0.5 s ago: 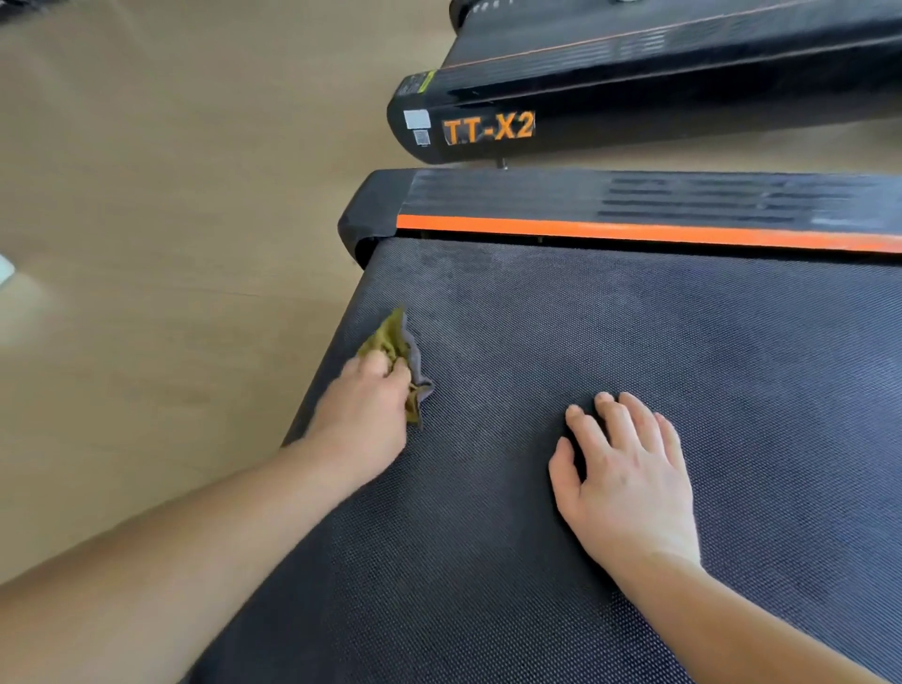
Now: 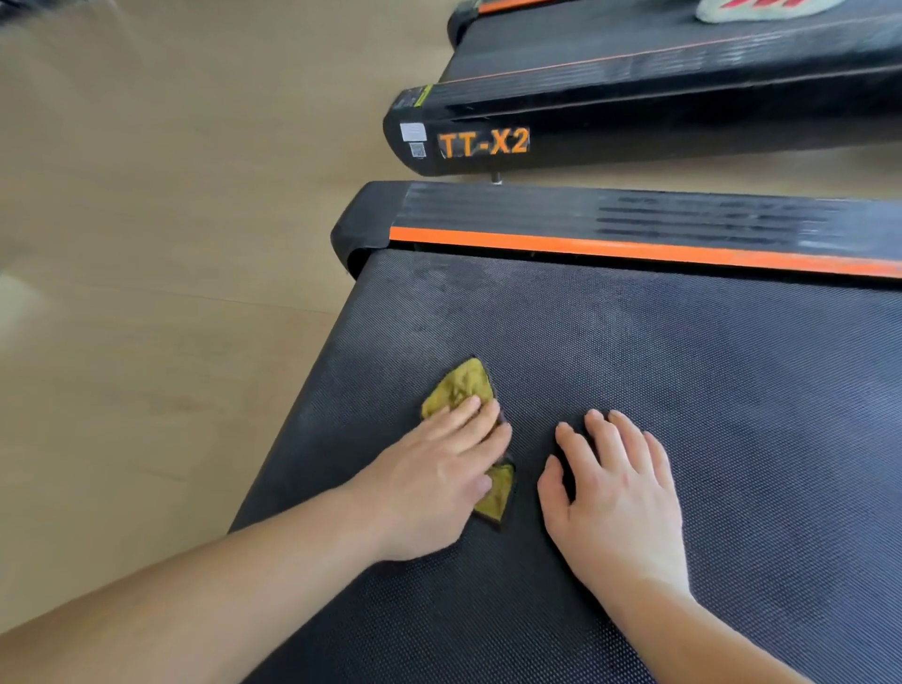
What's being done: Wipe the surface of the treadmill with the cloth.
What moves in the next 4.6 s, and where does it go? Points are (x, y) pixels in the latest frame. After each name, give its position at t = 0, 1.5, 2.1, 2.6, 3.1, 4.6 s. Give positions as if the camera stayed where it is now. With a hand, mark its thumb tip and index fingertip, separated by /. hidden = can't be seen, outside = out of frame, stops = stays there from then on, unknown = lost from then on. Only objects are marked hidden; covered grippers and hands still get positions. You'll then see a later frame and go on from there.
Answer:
green and grey cloth: (469, 423) (416, 309) (363, 285) (421, 266) (409, 257) (426, 269)
left hand: (487, 470)/(510, 414) (445, 336)/(452, 295) (372, 302)/(378, 264) (447, 285)/(455, 259) (386, 274)/(406, 248) (434, 295)/(443, 272)
right hand: (561, 464)/(575, 434) (472, 372)/(484, 340) stops

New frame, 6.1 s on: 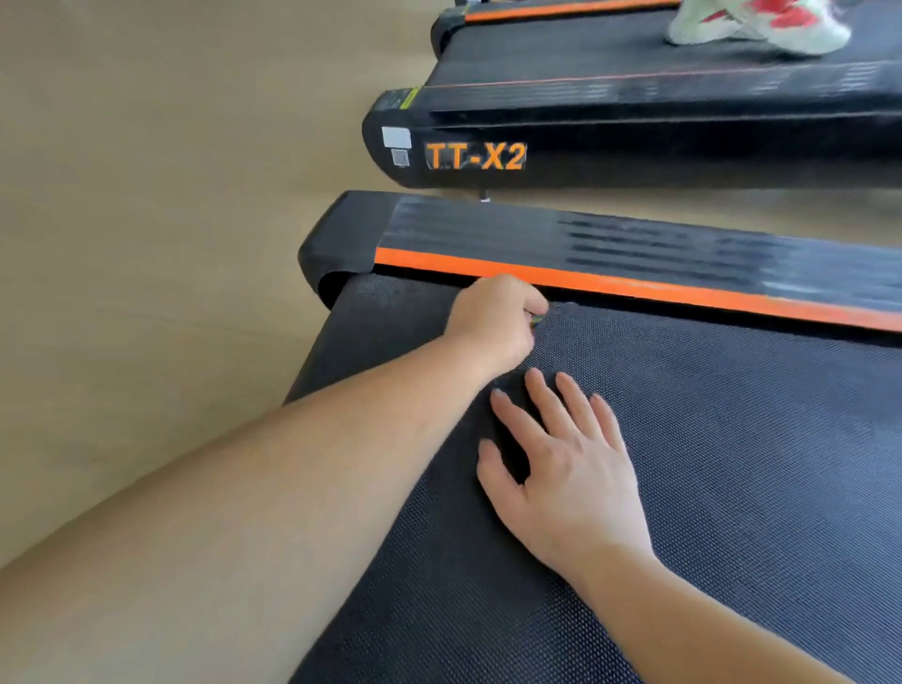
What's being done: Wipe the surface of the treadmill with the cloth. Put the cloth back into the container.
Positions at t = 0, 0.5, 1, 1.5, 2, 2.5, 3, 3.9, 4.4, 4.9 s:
green and grey cloth: (534, 320) (472, 558) outside hidden hidden hidden hidden outside outside outside
left hand: (517, 324)/(542, 334) (445, 625)/(493, 627) outside unknown
right hand: (491, 444)/(502, 398) (490, 450)/(503, 404) outside/(630, 665) unknown

